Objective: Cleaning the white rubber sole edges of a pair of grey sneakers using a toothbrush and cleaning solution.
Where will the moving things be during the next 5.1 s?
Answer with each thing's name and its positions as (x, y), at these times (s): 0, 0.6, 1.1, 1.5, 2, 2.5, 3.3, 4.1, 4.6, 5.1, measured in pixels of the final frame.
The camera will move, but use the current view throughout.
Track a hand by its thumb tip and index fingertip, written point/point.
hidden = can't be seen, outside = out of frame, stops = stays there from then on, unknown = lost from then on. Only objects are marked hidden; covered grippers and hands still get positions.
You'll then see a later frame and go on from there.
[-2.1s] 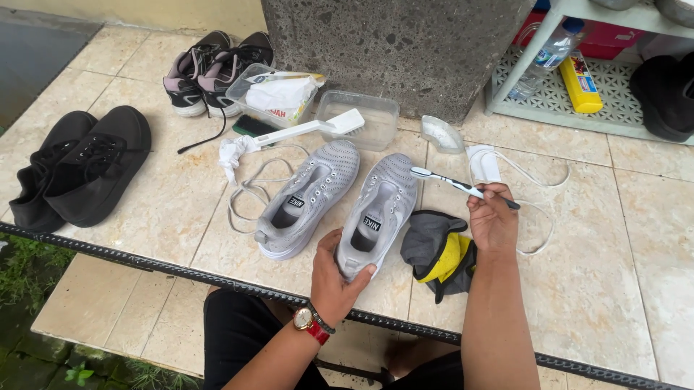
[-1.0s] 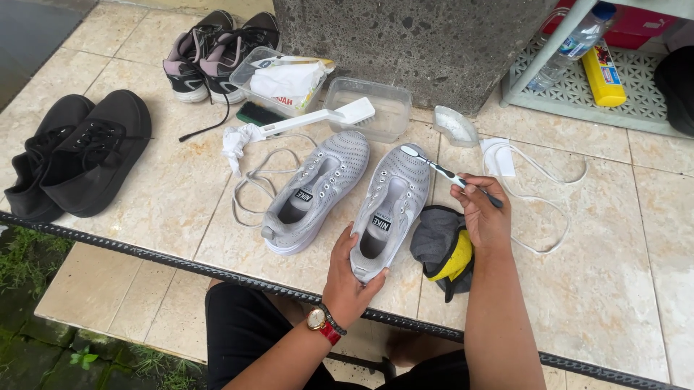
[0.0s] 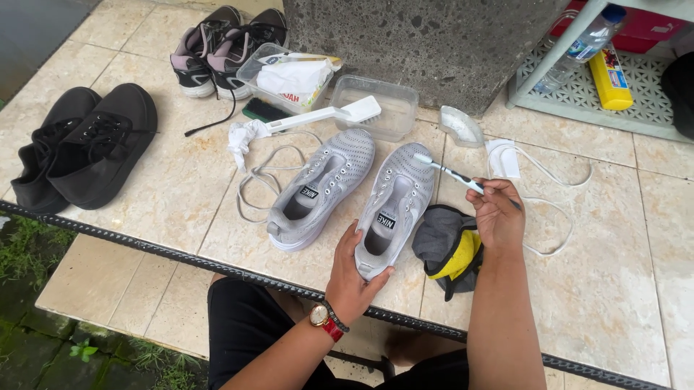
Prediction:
black and white toothbrush: (464, 180) (485, 171) (471, 184) (493, 166) (494, 167) (497, 175) (472, 200) (475, 191) (465, 196) (485, 186)
left hand: (390, 271)/(360, 231) (386, 270)/(357, 233) (390, 276)/(367, 244) (374, 278)/(340, 243) (365, 268)/(330, 239) (365, 267)/(331, 237) (374, 269)/(336, 237) (370, 271)/(337, 234) (375, 272)/(338, 240) (385, 275)/(362, 246)
right hand: (486, 190)/(488, 186) (506, 187)/(511, 182) (493, 191)/(495, 187) (520, 185)/(522, 184) (528, 185)/(524, 186) (529, 185)/(526, 186) (500, 195)/(501, 192) (500, 191)/(506, 188) (493, 192)/(494, 190) (513, 188)/(510, 188)

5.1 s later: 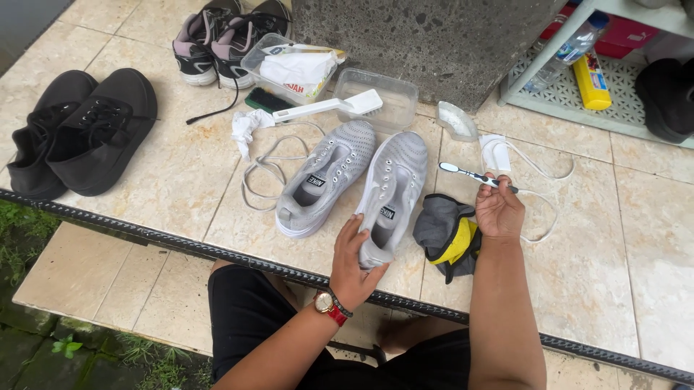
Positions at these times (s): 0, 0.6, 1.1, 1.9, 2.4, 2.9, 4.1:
black and white toothbrush: (479, 178) (467, 166) (491, 187) (459, 209) stops
grey Nike sneaker: (391, 197) (404, 212) (393, 208) (376, 211) stops
grey Nike sneaker: (325, 178) (325, 178) (325, 178) (325, 178) (312, 177) (326, 192) (325, 190)
left hand: (390, 258)/(370, 230) (394, 268)/(405, 253) (388, 265)/(387, 241) (328, 230)/(286, 198) (268, 198)/(247, 190) (268, 208)/(251, 198) (304, 217)/(267, 201)
right hand: (505, 180)/(502, 180) (492, 161)/(495, 160) (522, 208)/(522, 211) (494, 232)/(484, 229) stops

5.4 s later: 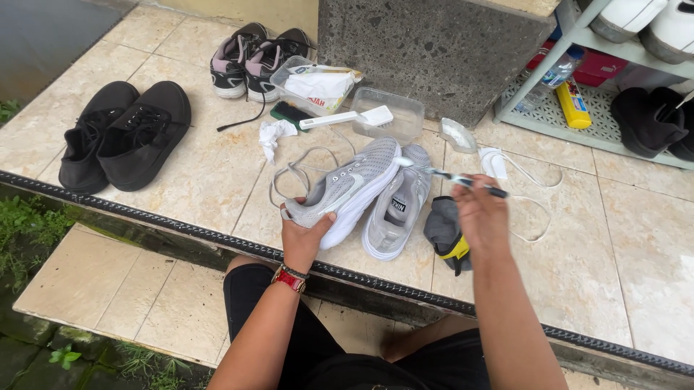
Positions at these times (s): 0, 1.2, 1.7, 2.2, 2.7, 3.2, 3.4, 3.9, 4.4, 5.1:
black and white toothbrush: (452, 178) (430, 161) (422, 163) (427, 161) (417, 160) (413, 155) (424, 146) (428, 147) (436, 150) (404, 168)
left hand: (337, 215)/(305, 203) (341, 218)/(306, 205) (341, 219)/(305, 206) (341, 221)/(305, 206) (342, 222)/(305, 206) (341, 223)/(305, 207) (342, 224)/(305, 208) (342, 224)/(305, 209) (344, 229)/(328, 213) (357, 243)/(348, 227)
right hand: (478, 183)/(478, 178) (457, 161)/(451, 161) (455, 159)/(449, 160) (454, 159)/(448, 160) (444, 156)/(439, 157) (440, 150)/(433, 151) (449, 145)/(442, 145) (453, 146)/(448, 147) (455, 152)/(455, 147) (423, 169)/(422, 163)

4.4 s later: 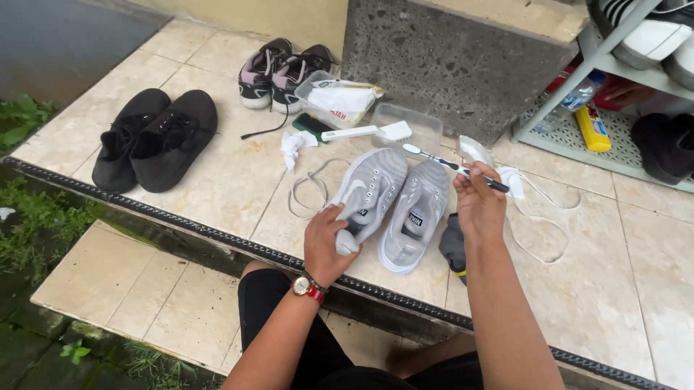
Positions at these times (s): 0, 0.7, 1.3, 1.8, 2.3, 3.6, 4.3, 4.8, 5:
black and white toothbrush: (455, 167) (423, 183) (425, 176) (440, 173) (453, 188) (436, 175) (432, 175) (437, 174) (430, 181)
left hand: (361, 241)/(347, 224) (374, 255)/(366, 238) (366, 247)/(370, 242) (360, 247)/(369, 244) (360, 249)/(367, 244) (363, 252)/(368, 252) stops
right hand: (475, 169)/(476, 165) (442, 185)/(441, 179) (439, 180)/(439, 175) (460, 177)/(458, 174) (478, 195)/(473, 192) (460, 177)/(463, 176) (454, 178)/(455, 178) (458, 178)/(460, 178) (450, 181)/(451, 181)

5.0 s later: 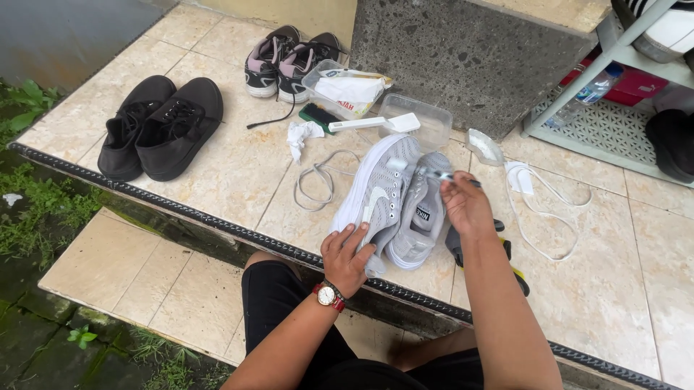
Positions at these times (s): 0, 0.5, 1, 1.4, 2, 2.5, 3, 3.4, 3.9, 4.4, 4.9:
black and white toothbrush: (437, 174) (453, 162) (448, 169) (446, 165) (427, 180) (436, 173) (426, 184) (430, 197) (464, 191) (467, 200) (475, 177)
left hand: (370, 247)/(373, 247) (368, 247)/(373, 247) (368, 247)/(373, 246) (367, 248)/(373, 247) (370, 247)/(375, 247) (370, 246)/(374, 246) (370, 245)/(375, 246) (368, 245)/(369, 239) (370, 230)/(341, 210) (437, 272)/(434, 232) (429, 254)/(423, 234)
right hand: (457, 174)/(459, 175) (473, 173)/(477, 172) (468, 174)/(470, 175) (467, 173)/(468, 172) (446, 174)/(451, 172) (459, 170)/(463, 168) (445, 175)/(451, 173) (453, 193)/(456, 193) (491, 205)/(486, 211) (497, 218)/(490, 219) (501, 174)/(492, 175)

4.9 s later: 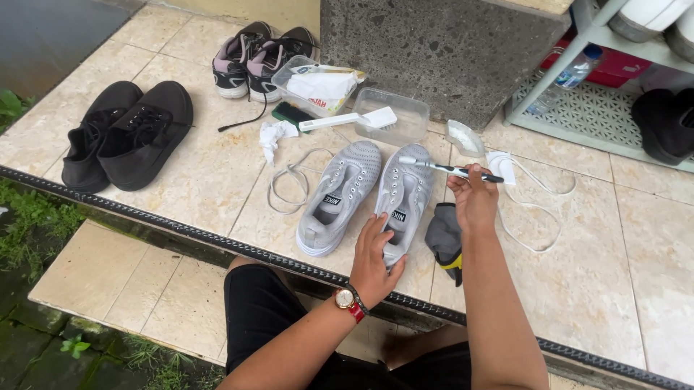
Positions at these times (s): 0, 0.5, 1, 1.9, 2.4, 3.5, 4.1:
black and white toothbrush: (451, 170) (444, 147) (448, 166) (451, 147) (438, 140) (427, 129) (428, 129)
left hand: (403, 253)/(394, 233) (413, 260)/(395, 215) (356, 206)/(344, 174) (354, 197)/(336, 160) (354, 195)/(341, 162) (359, 201)/(340, 165) (357, 202)/(339, 166)
right hand: (478, 166)/(469, 168) (472, 144)/(463, 148) (474, 161)/(467, 163) (472, 154)/(464, 147) (451, 147)/(449, 137) (439, 127)/(439, 123) (440, 127)/(441, 122)

